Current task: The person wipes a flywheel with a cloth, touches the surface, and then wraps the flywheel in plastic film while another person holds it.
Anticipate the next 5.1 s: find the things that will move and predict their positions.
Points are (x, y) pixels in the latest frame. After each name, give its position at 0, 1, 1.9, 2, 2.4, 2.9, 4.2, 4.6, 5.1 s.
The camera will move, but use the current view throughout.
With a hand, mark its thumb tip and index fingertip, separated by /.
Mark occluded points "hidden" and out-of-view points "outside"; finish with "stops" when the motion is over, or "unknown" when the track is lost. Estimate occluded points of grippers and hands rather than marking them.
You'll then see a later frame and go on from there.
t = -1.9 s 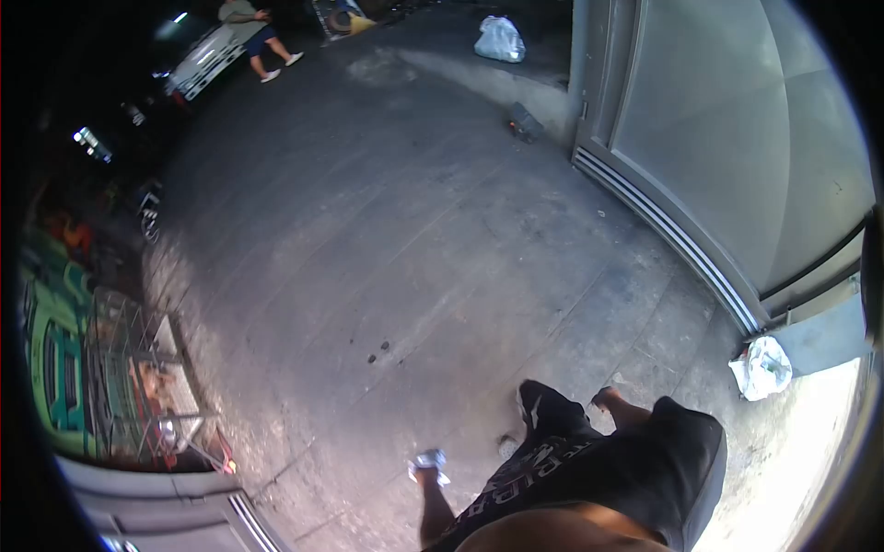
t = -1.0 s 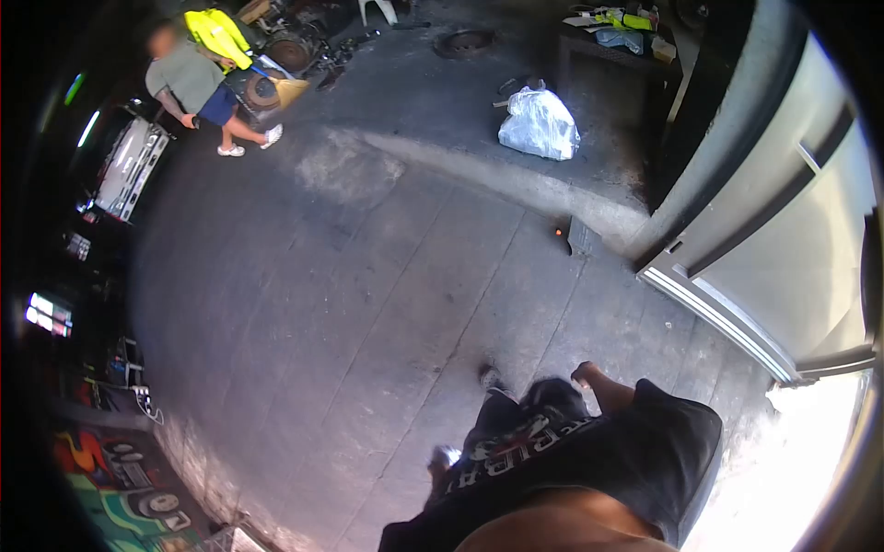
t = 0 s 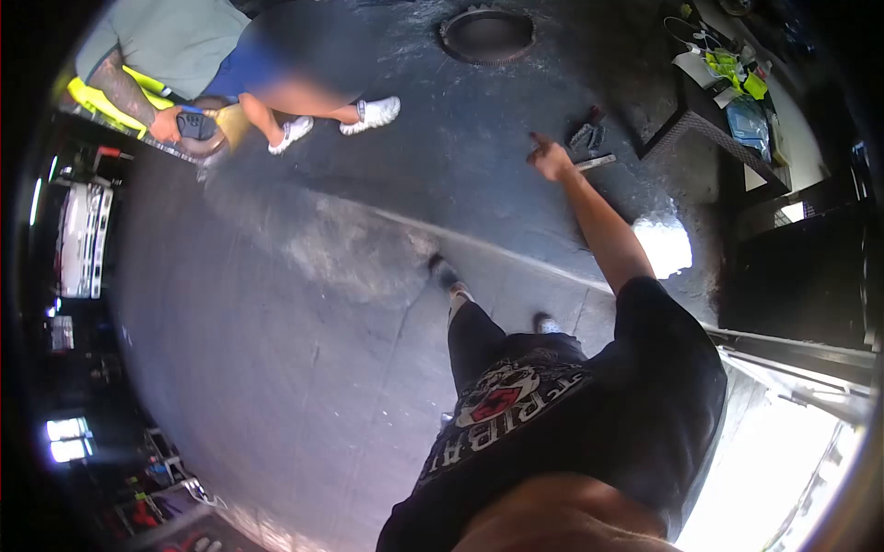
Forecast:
white cloth: hidden (437, 93) outside outside outside outside (504, 32) (513, 25) (461, 19)
left hand: (458, 414)/(455, 410) (397, 95)/(413, 84) outside outside outside outside outside outside outside
right hand: (531, 161)/(531, 143) (449, 103)/(457, 92) outside outside outside outside (510, 32)/(507, 34) (520, 20)/(518, 23) (461, 19)/(456, 18)

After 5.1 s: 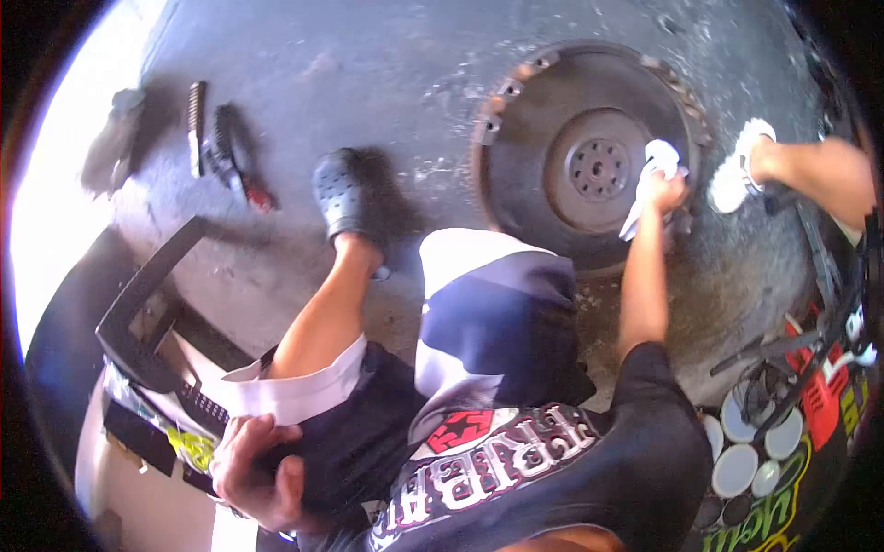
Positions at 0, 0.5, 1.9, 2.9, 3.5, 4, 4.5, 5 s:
white cloth: (658, 166) (607, 65) (593, 255) (623, 234) (584, 225) (627, 191) (589, 160) (634, 182)
left hand: (294, 457)/(254, 411) (300, 462)/(261, 416) (311, 475)/(274, 426) (313, 483)/(272, 432) (325, 479)/(274, 420) (303, 482)/(259, 425) (300, 480)/(266, 421) (321, 484)/(297, 442)
right hand: (660, 165)/(669, 160) (591, 67)/(587, 55) (594, 279)/(601, 260) (621, 234)/(638, 230) (563, 246)/(570, 239) (610, 206)/(627, 198) (586, 143)/(594, 133) (620, 166)/(643, 155)

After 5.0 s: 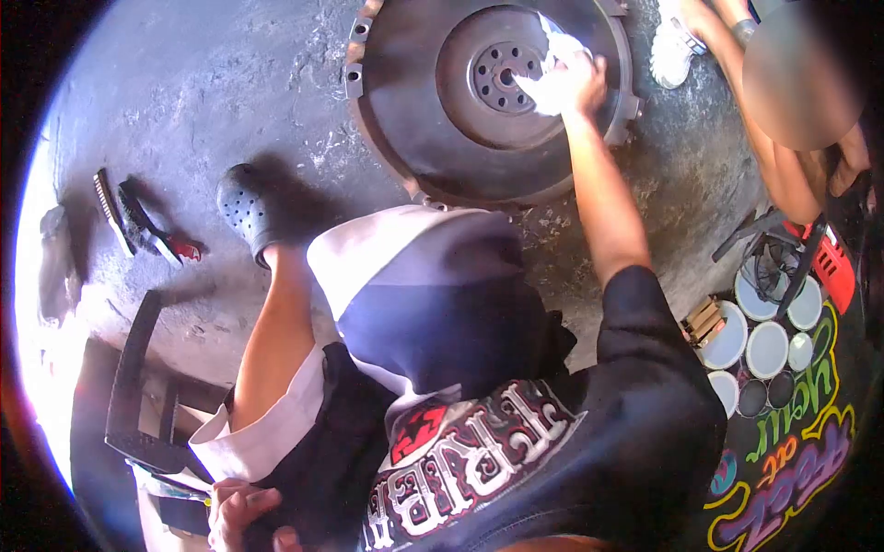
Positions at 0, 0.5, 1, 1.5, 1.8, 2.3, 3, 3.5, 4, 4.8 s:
white cloth: (552, 75) (497, 59) (532, 50) (483, 73) (508, 67) (476, 92) (472, 85) (494, 97) (471, 89) (501, 100)
left hand: (286, 532)/(255, 494) (276, 524)/(255, 493) (257, 503)/(258, 497) (294, 543)/(226, 499) (284, 529)/(221, 481) (295, 531)/(236, 488) (283, 526)/(223, 478) (290, 525)/(228, 477) (290, 517)/(226, 468) (279, 516)/(223, 481)
right hand: (528, 63)/(552, 41) (500, 33)/(506, 15) (522, 74)/(524, 61) (483, 90)/(482, 80) (519, 70)/(525, 59) (479, 70)/(486, 64) (483, 70)/(481, 68) (517, 67)/(524, 65) (475, 82)/(475, 71) (517, 92)/(520, 81)

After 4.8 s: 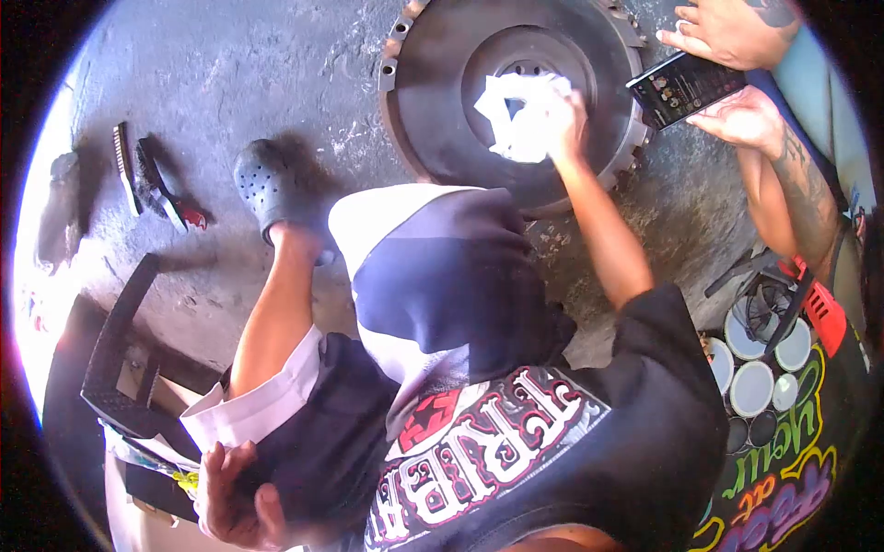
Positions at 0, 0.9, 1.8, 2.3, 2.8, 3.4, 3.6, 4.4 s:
white cloth: (519, 115) (511, 117) (502, 93) (527, 99) (518, 21) (531, 129) (482, 134) (575, 84)
right hand: (535, 108)/(539, 99) (523, 136)/(519, 117) (481, 109)/(475, 90) (535, 128)/(543, 108) (510, 20)/(518, 6) (533, 160)/(544, 139) (467, 171)/(475, 138) (575, 105)/(588, 91)

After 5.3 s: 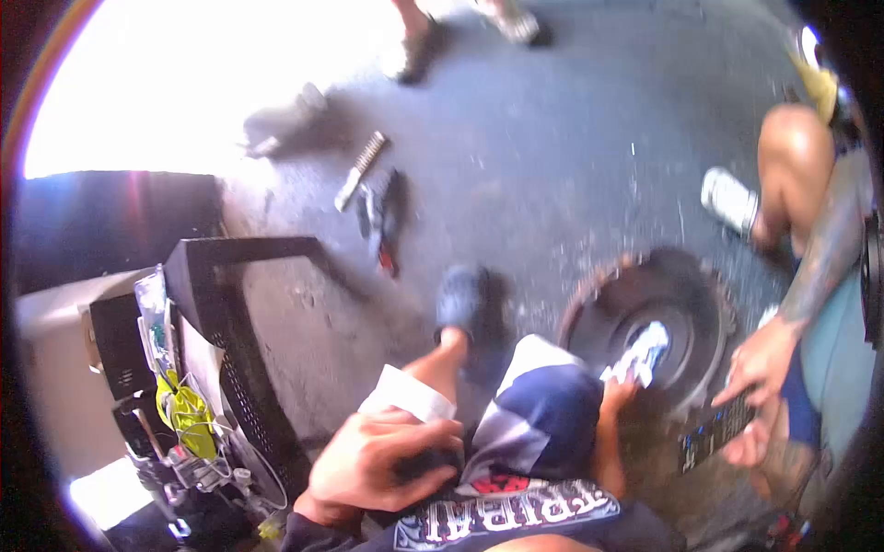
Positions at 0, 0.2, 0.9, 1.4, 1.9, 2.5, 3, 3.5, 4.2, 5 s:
white cloth: (639, 355) (626, 353) (468, 434) outside (169, 279) stops
left hand: (443, 472)/(453, 432) (450, 457)/(461, 422) outside/(387, 494) outside (154, 285)/(145, 288) (128, 342)/(112, 288) (101, 365)/(114, 332) (84, 348)/(99, 339) (67, 246)/(94, 251) (133, 362)/(148, 356)
right hand: (614, 376)/(631, 366) (610, 363)/(621, 354) (468, 499)/(494, 449) outside (442, 533)/(468, 510) outside outside unknown

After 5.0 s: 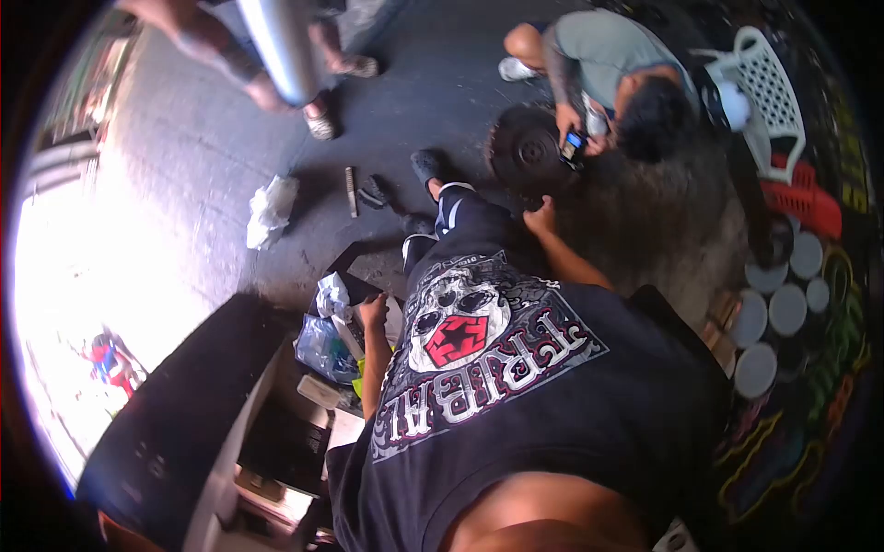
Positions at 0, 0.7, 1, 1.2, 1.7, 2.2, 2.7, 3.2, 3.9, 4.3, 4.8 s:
left hand: (386, 291)/(383, 293) (480, 295)/(472, 294) (540, 315)/(532, 316) (553, 327)/(542, 329) (564, 329)/(556, 333) (594, 304)/(586, 310) (568, 218)/(567, 218) (568, 194)/(562, 196) (577, 179)/(575, 177) (571, 190)/(568, 185) (570, 190)/(568, 187)
right hand: (524, 209)/(543, 192) (597, 248)/(600, 242) (641, 250)/(641, 245) (644, 249)/(646, 242) (653, 274)/(653, 274) (648, 213)/(646, 211) (587, 161)/(590, 168) (579, 150)/(576, 151) (575, 153)/(576, 152) (570, 163)/(573, 163) (567, 154)/(569, 153)

